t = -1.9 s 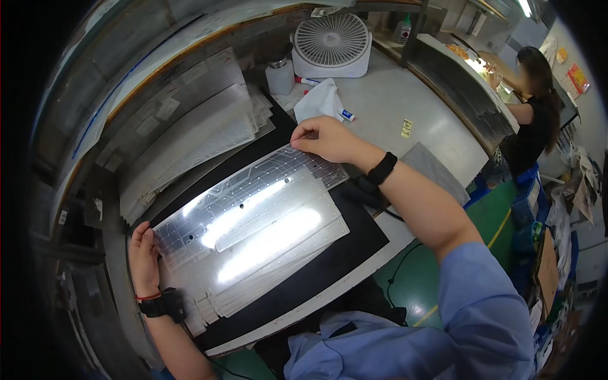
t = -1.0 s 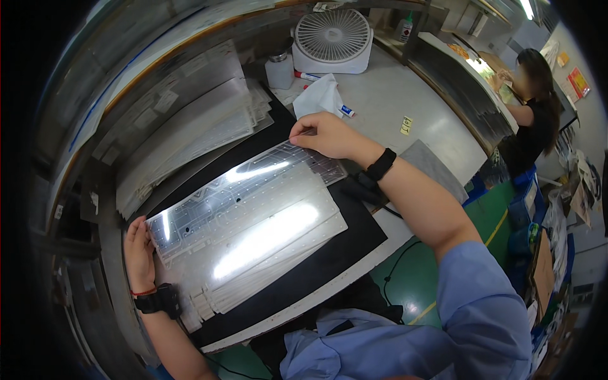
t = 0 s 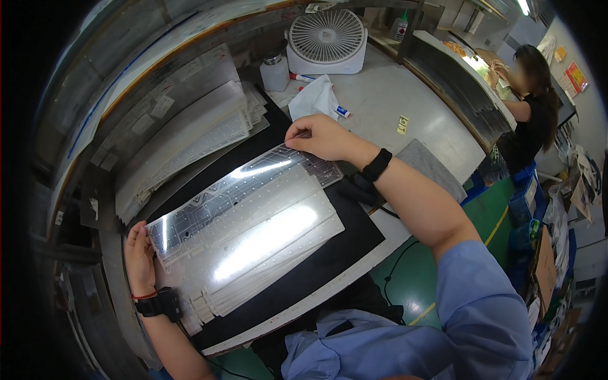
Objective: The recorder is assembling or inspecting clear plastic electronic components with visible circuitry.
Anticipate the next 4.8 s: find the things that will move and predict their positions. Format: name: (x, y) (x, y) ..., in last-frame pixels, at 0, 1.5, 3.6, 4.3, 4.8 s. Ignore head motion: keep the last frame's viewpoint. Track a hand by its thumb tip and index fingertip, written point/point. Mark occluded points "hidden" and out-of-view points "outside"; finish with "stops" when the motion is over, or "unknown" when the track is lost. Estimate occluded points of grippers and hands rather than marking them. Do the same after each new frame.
clear plastic circuit sheet: (239, 199) (240, 183) (188, 147) (192, 134) (191, 137)
left hand: (141, 229)/(145, 222) (143, 226)/(149, 222) (117, 230)/(119, 222) (172, 169)/(170, 152) (173, 165)/(163, 148)
right hand: (289, 145)/(290, 143) (298, 132)/(295, 132) (291, 113)/(282, 112) (279, 135)/(274, 135) (280, 149)/(277, 148)

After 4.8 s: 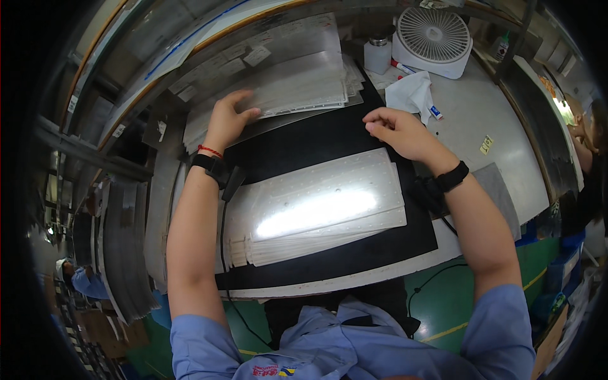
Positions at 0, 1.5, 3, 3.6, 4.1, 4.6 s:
clear plastic circuit sheet: (313, 195) (301, 145) (300, 145) (297, 145) (291, 139) (261, 99)
left hand: (257, 111)/(251, 93) (225, 171)/(222, 161) (227, 171)/(224, 159) (205, 161)/(213, 159) (196, 160)/(204, 157) (181, 161)/(187, 153)
right hand: (370, 128)/(366, 126) (391, 111)/(386, 112) (391, 109)/(387, 111) (390, 111)/(385, 110) (393, 104)/(385, 95) (382, 114)/(376, 108)

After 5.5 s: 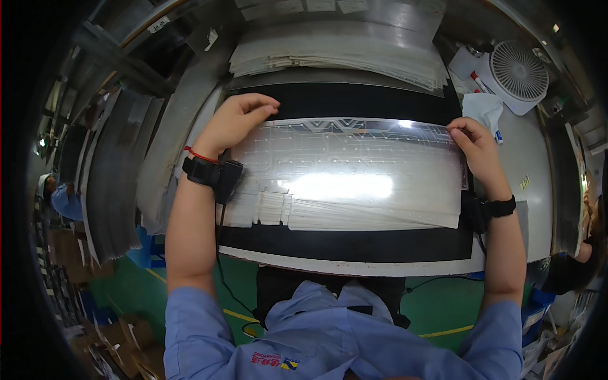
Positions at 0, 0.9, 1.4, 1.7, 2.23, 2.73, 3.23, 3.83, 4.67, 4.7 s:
clear plastic circuit sheet: (353, 152) (359, 154) (358, 155) (357, 155) (357, 155) (360, 151) (369, 122) (366, 119) (339, 56) (339, 56)
left hand: (271, 109)/(277, 107) (280, 134)/(282, 134) (277, 134)/(279, 135) (277, 135)/(279, 136) (277, 133)/(278, 136) (276, 120)/(275, 130) (253, 88)/(264, 91) (255, 90)/(264, 95) (218, 84)/(229, 83) (219, 85)/(229, 83)
right hand: (453, 131)/(449, 129) (457, 126)/(452, 125) (457, 125)/(452, 125) (457, 125)/(452, 124) (457, 125)/(452, 124) (458, 125)/(452, 123) (465, 118)/(459, 118) (463, 120)/(458, 118) (444, 148)/(442, 135) (440, 155)/(440, 140)

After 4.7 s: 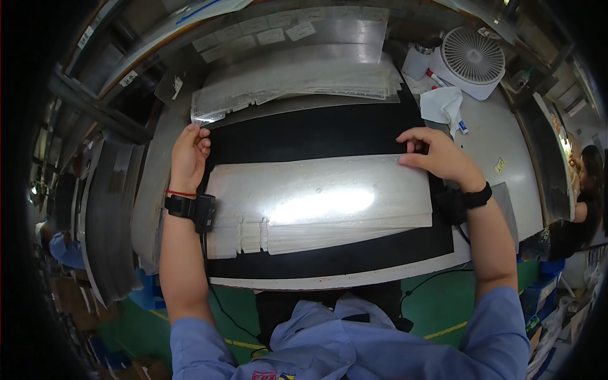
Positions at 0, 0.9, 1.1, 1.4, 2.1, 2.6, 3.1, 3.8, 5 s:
clear plastic circuit sheet: (321, 188) (327, 167) (326, 151) (325, 119) (314, 117) (313, 116) (313, 115) (318, 117) (320, 124)
left hand: (192, 128)/(201, 125) (218, 127)/(227, 121) (216, 125)/(228, 121) (228, 128)/(241, 124) (232, 131)/(234, 125) (230, 130)/(233, 125) (231, 131)/(233, 124) (224, 136)/(228, 114) (205, 120)/(214, 120)
right hand: (405, 159)/(403, 145) (417, 130)/(412, 127) (422, 121)/(416, 120) (427, 116)/(422, 114) (424, 117)/(417, 113) (423, 118)/(417, 113) (423, 119)/(416, 114) (424, 118)/(417, 113) (422, 116)/(414, 107)

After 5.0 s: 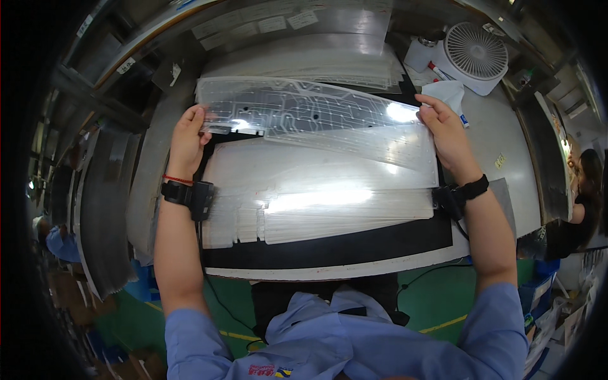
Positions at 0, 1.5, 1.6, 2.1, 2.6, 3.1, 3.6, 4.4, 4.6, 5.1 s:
clear plastic circuit sheet: (318, 114) (300, 59) stops
clear plastic circuit sheet: (321, 168) (324, 114) (324, 113) (322, 111) (322, 109) (321, 108) (326, 112) (325, 117) stops
left hand: (201, 109)/(210, 109) (223, 127)/(226, 117) (223, 127)/(225, 116) (221, 124)/(223, 116) (221, 125)/(224, 116) (221, 123)/(223, 116) (221, 120)/(224, 116) (214, 128)/(219, 120) (215, 126)/(220, 119) (205, 117)/(217, 112)

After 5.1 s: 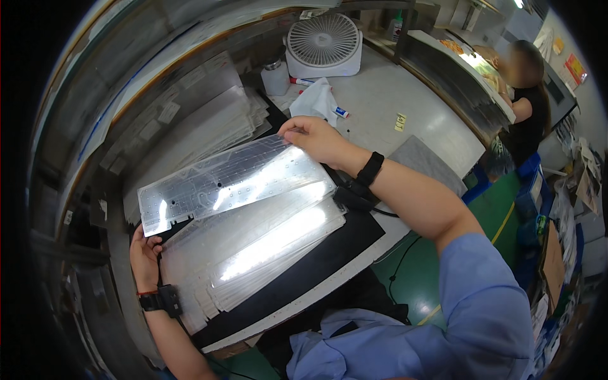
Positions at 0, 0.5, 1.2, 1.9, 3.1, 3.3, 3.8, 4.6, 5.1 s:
clear plastic circuit sheet: (231, 181) (203, 160) (188, 149) stops
clear plastic circuit sheet: (249, 218) (250, 213) (249, 211) (266, 198) (238, 189) (238, 191) (245, 200) stops
left hand: (141, 232)/(148, 223) (136, 233)/(139, 224) (136, 226)/(139, 222) (235, 235)/(242, 249) (145, 224)/(153, 218) (147, 221)/(151, 218) (155, 230)/(152, 222) stops
right hand: (285, 136)/(280, 136) (291, 129)/(288, 115) (293, 146)/(292, 146) (285, 155)/(286, 152) (295, 133)/(290, 133) stops

